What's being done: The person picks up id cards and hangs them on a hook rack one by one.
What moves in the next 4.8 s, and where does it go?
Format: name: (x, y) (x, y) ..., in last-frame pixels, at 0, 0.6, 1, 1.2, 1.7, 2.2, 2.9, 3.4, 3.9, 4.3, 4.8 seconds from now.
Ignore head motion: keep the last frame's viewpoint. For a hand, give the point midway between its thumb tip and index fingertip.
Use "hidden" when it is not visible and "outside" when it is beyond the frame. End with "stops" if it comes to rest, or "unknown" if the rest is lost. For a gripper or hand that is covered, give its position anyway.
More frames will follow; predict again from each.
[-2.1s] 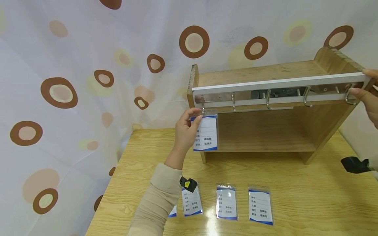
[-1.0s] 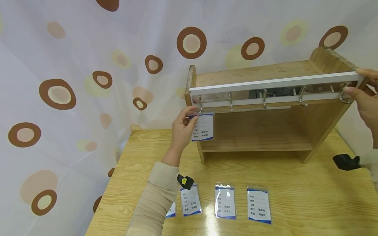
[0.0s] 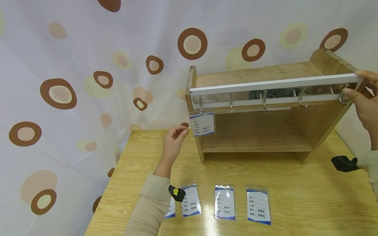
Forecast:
white and blue ID card in clear sleeve: (171, 207) (171, 207) (171, 207) (171, 207) (171, 207) (171, 207) (171, 207) (167, 198) (169, 199) (168, 200) (166, 202)
left hand: (191, 129) (183, 150) (179, 161) (177, 165) (173, 175) (169, 181) (168, 185) (171, 188) stops

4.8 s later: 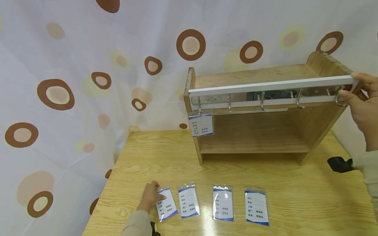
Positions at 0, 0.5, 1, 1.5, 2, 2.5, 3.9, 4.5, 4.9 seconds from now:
white and blue ID card in clear sleeve: (166, 204) (163, 199) (163, 189) (171, 176) (180, 169) (190, 165) (216, 148) (222, 142) (225, 137)
left hand: (168, 189) (165, 181) (165, 170) (172, 159) (181, 152) (190, 148) (216, 130) (222, 123) (225, 118)

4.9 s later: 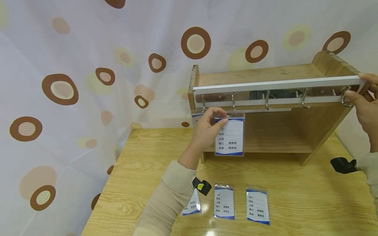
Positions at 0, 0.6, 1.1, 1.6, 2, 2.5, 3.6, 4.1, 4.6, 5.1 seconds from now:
white and blue ID card in clear sleeve: (230, 135) (235, 132) (235, 131) (234, 131) (234, 130) (233, 127) (232, 123) stops
left hand: (230, 117) (234, 112) (235, 110) (235, 110) (234, 111) (234, 110) (224, 117) (220, 128) (212, 139) (205, 150)

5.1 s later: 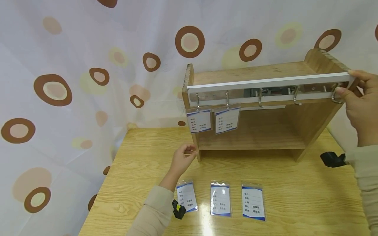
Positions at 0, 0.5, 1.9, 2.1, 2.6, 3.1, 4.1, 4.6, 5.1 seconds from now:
white and blue ID card in clear sleeve: (187, 197) (187, 197) (187, 197) (187, 197) (187, 193) (188, 194) (184, 195) (187, 189) (192, 180)
left hand: (201, 149) (192, 162) (186, 179) (186, 179) (187, 183) (186, 184) (184, 178) (188, 170) (194, 164)

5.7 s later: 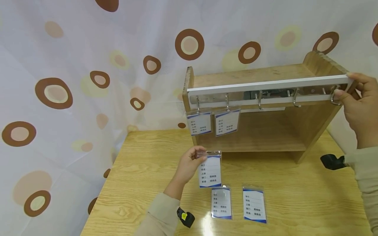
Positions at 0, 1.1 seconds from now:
white and blue ID card in clear sleeve: (210, 170) (244, 143)
left hand: (210, 152) (243, 124)

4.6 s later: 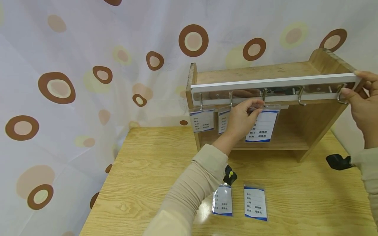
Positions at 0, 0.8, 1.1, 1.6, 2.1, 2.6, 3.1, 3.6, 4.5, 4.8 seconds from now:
left hand: (264, 107) (261, 106) (256, 110) (250, 123) (240, 141) (234, 157) (228, 168) (225, 175) (223, 182) (224, 184)

